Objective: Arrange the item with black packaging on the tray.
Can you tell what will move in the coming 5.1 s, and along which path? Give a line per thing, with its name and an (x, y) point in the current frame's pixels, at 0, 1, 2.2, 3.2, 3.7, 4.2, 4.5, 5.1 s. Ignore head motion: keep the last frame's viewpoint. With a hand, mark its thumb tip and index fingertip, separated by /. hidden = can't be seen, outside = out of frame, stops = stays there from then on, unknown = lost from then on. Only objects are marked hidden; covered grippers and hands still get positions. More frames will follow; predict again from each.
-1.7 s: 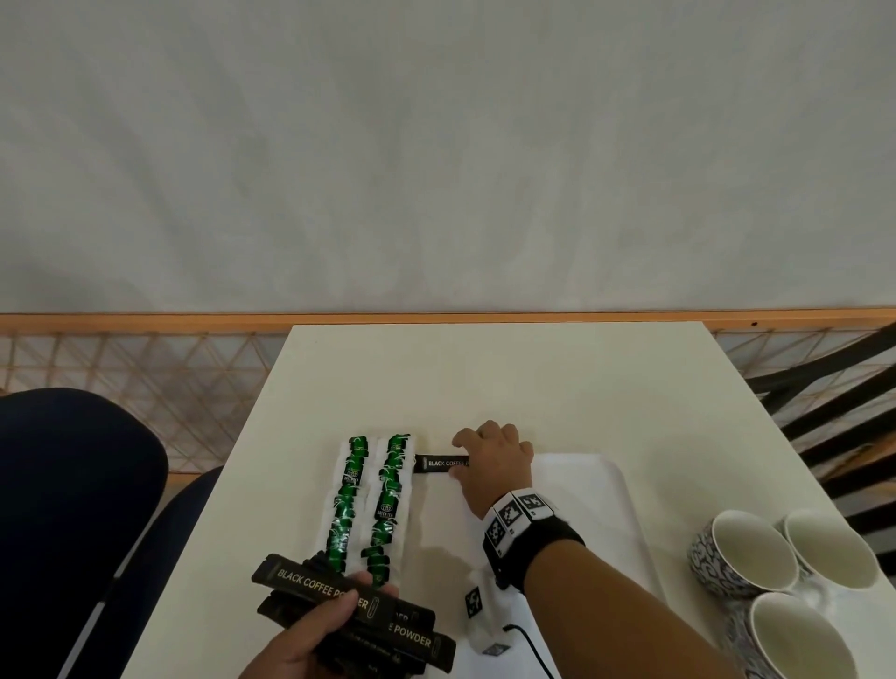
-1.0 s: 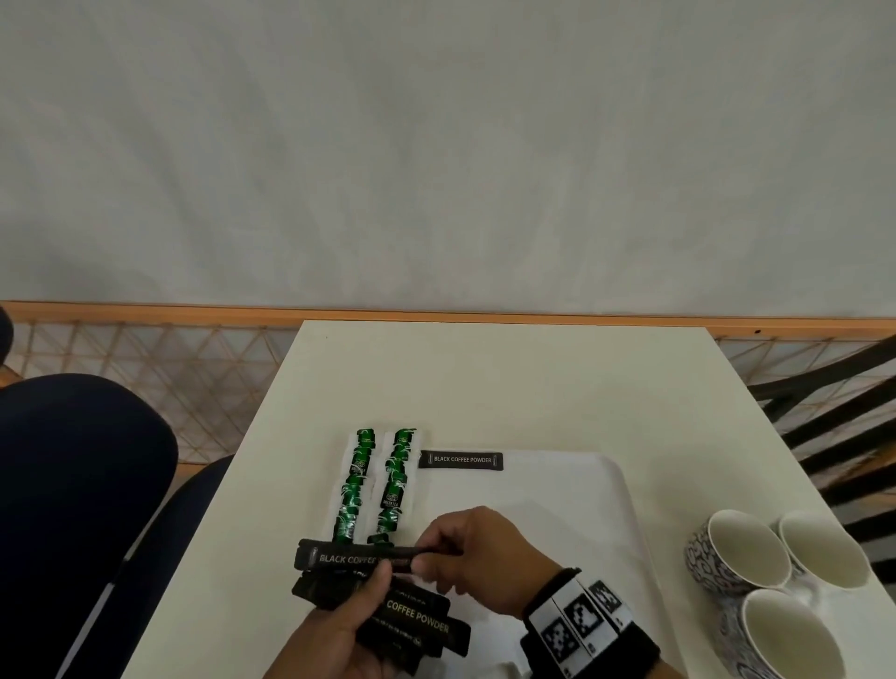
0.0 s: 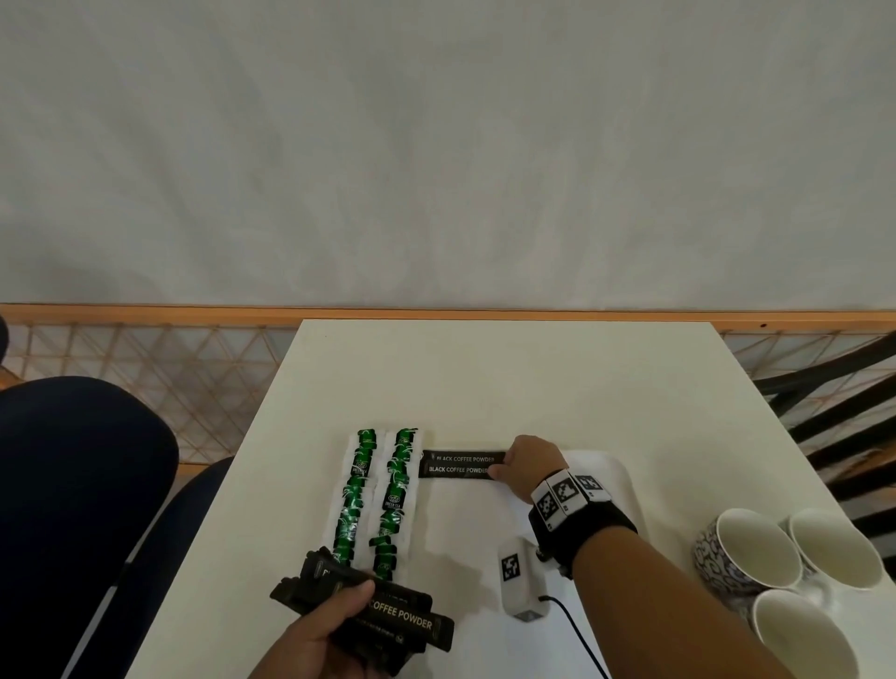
bunch of black coffee sachets: (364, 609) (348, 598) (354, 594) (360, 595) (364, 589) (352, 595) (342, 601) (350, 597)
black coffee sachet: hidden (397, 591) (461, 483) stops
black coffee sachet: hidden hidden (373, 570) (462, 501) stops
black coffee sachet: hidden hidden hidden hidden (399, 571) (405, 552) (481, 505) (458, 506)
left hand: (387, 590)/(391, 587) (385, 572)/(388, 556) (392, 580)/(395, 564) (380, 583)/(394, 567) (388, 579)/(398, 568) (392, 574)/(392, 569) (383, 578)/(382, 578) (383, 576)/(389, 574)
right hand: (491, 466)/(513, 472) (430, 625)/(421, 576) (489, 474)/(494, 461) (491, 488)/(488, 494) (475, 479)/(484, 474) (420, 579)/(441, 577) (483, 517)/(502, 525) (476, 494)/(465, 489)

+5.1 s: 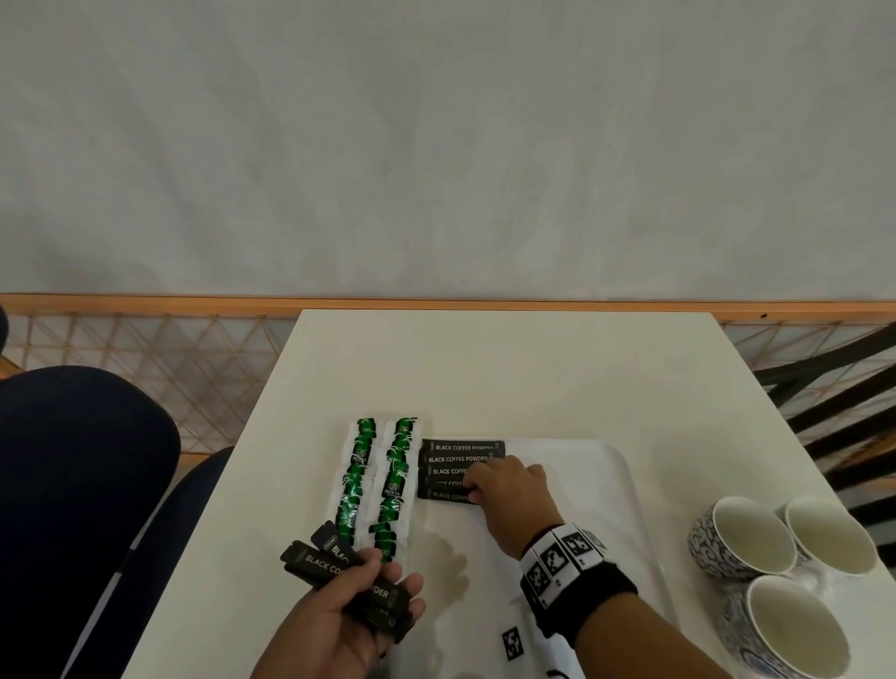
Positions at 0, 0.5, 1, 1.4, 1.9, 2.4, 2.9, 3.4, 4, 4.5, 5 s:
black coffee sachet: hidden (367, 555) (390, 534) (468, 498) (455, 507) (461, 503) stops
black coffee sachet: hidden hidden (366, 560) (359, 571) (370, 565) (384, 566) (468, 513) (456, 511) stops
black coffee sachet: hidden hidden (354, 590) (348, 598) (351, 600) (351, 609) (345, 608) (343, 601) (379, 571) (432, 566) (458, 525)
left hand: (382, 562)/(388, 560) (385, 579)/(397, 553) (401, 565)/(410, 552) (377, 569)/(397, 566) (384, 565)/(406, 555) (395, 566)/(404, 552) (354, 544)/(383, 560) (340, 539)/(365, 559) (383, 562)/(399, 547) (381, 569)/(394, 564) (365, 574)/(380, 572)
right hand: (475, 483)/(464, 478) (456, 483)/(457, 478) (406, 567)/(417, 575) (496, 499)/(490, 498) (478, 489)/(480, 487) (423, 512)/(439, 525) (491, 516)/(492, 519) (479, 503)/(481, 500) (420, 543)/(429, 558) (463, 563)/(466, 569) (489, 516)/(490, 520)

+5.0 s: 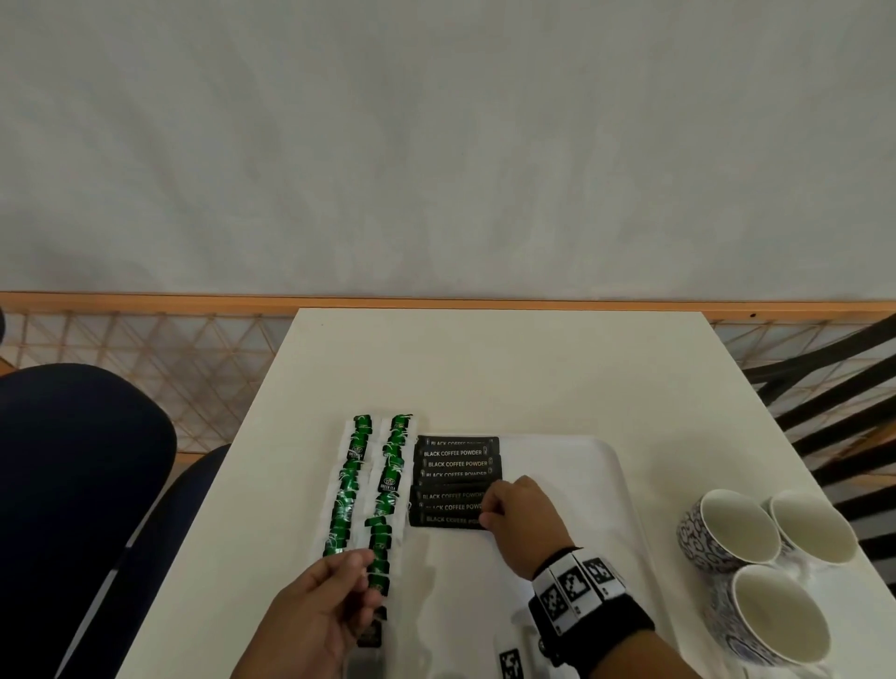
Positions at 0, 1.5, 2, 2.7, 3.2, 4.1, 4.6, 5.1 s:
bunch of black coffee sachets: hidden outside outside outside outside (350, 602) (336, 623) (332, 629)
black coffee sachet: hidden hidden hidden hidden hidden (363, 564) (449, 558) (446, 554)
left hand: (361, 565)/(376, 564) outside outside outside outside (370, 581)/(402, 578) (358, 585)/(382, 593) (355, 593)/(372, 600)
right hand: (483, 510)/(484, 513) outside outside outside outside (386, 580)/(403, 596) (485, 539)/(485, 541) (464, 533)/(481, 528)

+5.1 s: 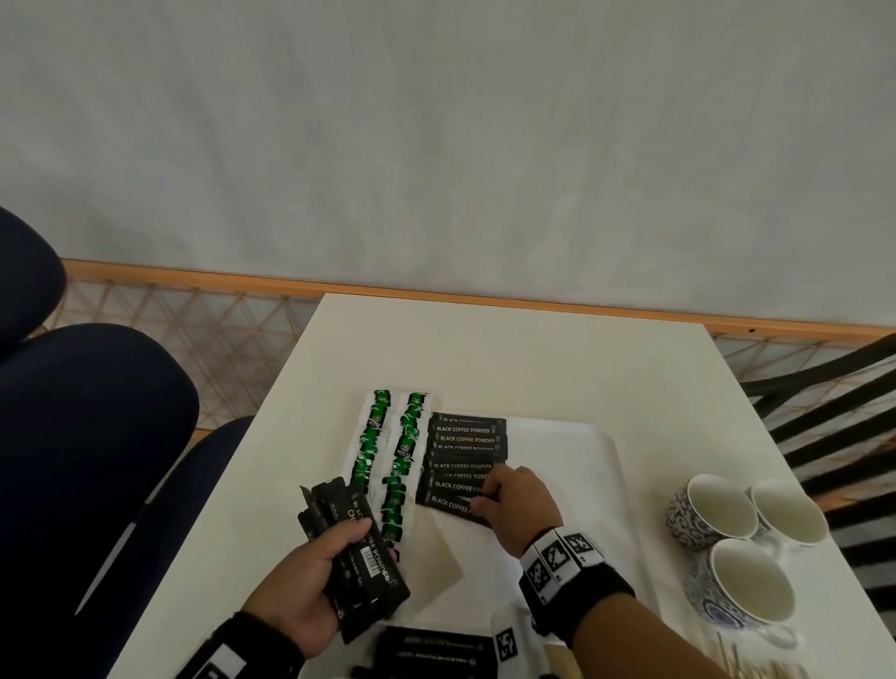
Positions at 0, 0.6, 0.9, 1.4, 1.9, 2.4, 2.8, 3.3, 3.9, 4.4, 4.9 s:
bunch of black coffee sachets: (354, 557) (365, 555) (373, 553) (367, 554) (365, 554) (376, 549) (372, 553) (367, 554) (365, 554) (372, 551) (361, 555)
black coffee sachet: hidden hidden (412, 527) (464, 515) (460, 506) stops
black coffee sachet: hidden hidden hidden hidden hidden (401, 522) (410, 513) (460, 511) (456, 519) stops
black coffee sachet: hidden hidden hidden hidden hidden hidden hidden hidden (375, 542) (390, 519) (458, 532)
left hand: (377, 528)/(389, 539) (390, 529)/(401, 534) (402, 524)/(407, 531) (397, 518)/(402, 530) (397, 519)/(402, 526) (400, 528)/(411, 521) (407, 528)/(412, 533) (398, 516)/(405, 525) (384, 537)/(399, 524) (408, 540)/(415, 527) (382, 520)/(389, 517)
right hand: (471, 497)/(486, 494) (477, 495)/(484, 479) (450, 491)/(470, 481) (477, 512)/(478, 517) (465, 507)/(474, 498) (432, 505)/(448, 509) (419, 546)/(437, 544) (476, 512)/(473, 503) (468, 507)/(466, 500) (428, 513)/(436, 518) (487, 526)/(484, 525)

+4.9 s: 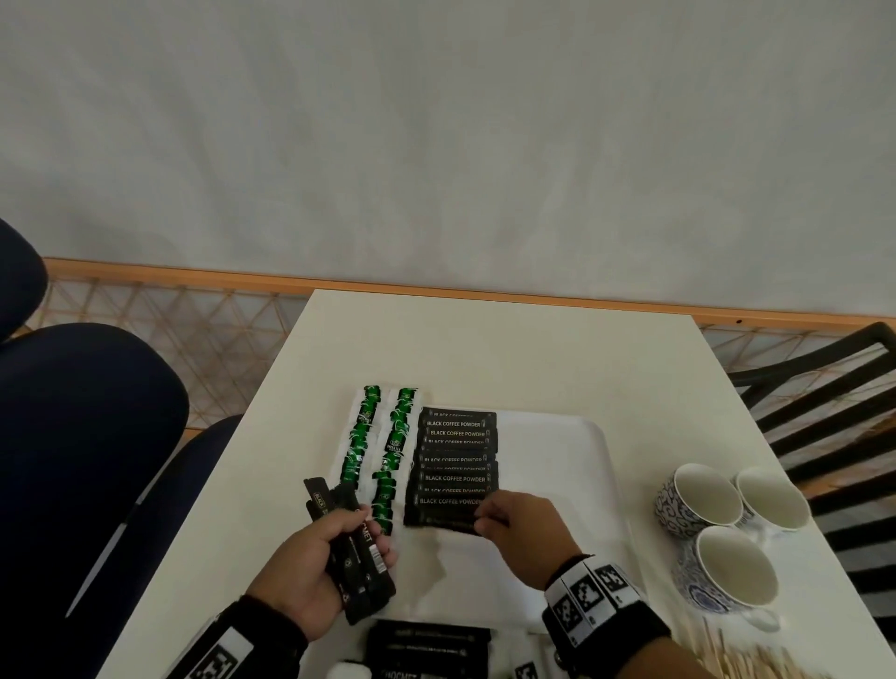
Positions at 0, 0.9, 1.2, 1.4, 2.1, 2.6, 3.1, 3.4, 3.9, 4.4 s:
black coffee sachet: hidden (389, 534) (395, 517) (450, 515) (438, 540) stops
black coffee sachet: hidden hidden hidden hidden hidden (380, 545) (436, 508) (439, 554) (437, 551) hidden
black coffee sachet: hidden hidden hidden hidden hidden hidden hidden hidden (361, 534) (381, 526)
left hand: (371, 515)/(378, 512) (389, 526)/(396, 513) (401, 536)/(405, 529) (385, 519)/(386, 518) (365, 516)/(380, 510) (378, 520)/(390, 503) (374, 510)/(382, 511) (358, 517)/(369, 503) (365, 512)/(386, 500) (398, 541)/(405, 519)
right hand: (476, 519)/(474, 518) (447, 510)/(455, 509) (414, 547)/(425, 539) (455, 532)/(465, 524) (455, 524)/(450, 522) (443, 533)/(449, 523) (448, 519)/(449, 522) (455, 548)/(461, 544) (453, 541)/(465, 528) (413, 551)/(417, 546)

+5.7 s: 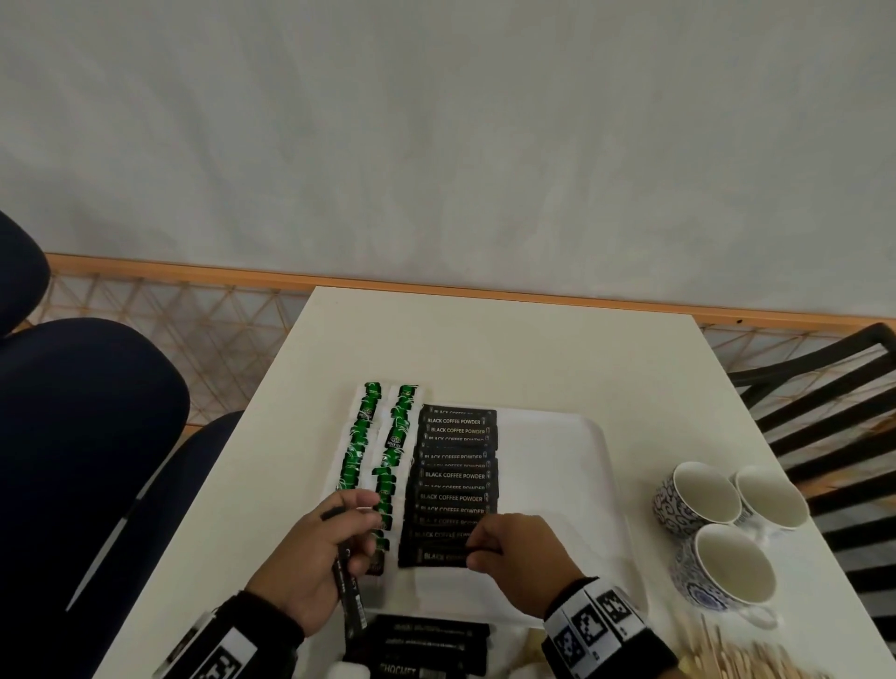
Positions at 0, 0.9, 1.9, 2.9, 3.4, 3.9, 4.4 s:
black coffee sachet: (346, 581) (372, 562) (440, 555) (434, 576) (449, 573) stops
bunch of black coffee sachets: (424, 647) (424, 647) (424, 647) (424, 647) (399, 668) outside (410, 635)
left hand: (377, 522)/(384, 507) (351, 485)/(371, 490) (396, 549)/(409, 536) (342, 551)/(354, 545) (315, 589)/(328, 588) (326, 652)/(329, 660) outside/(365, 612)
right hand: (466, 554)/(465, 547) (429, 536)/(442, 547) (462, 568)/(464, 554) (440, 587)/(453, 585) outside/(458, 666) outside/(437, 659) (420, 667)/(417, 658)

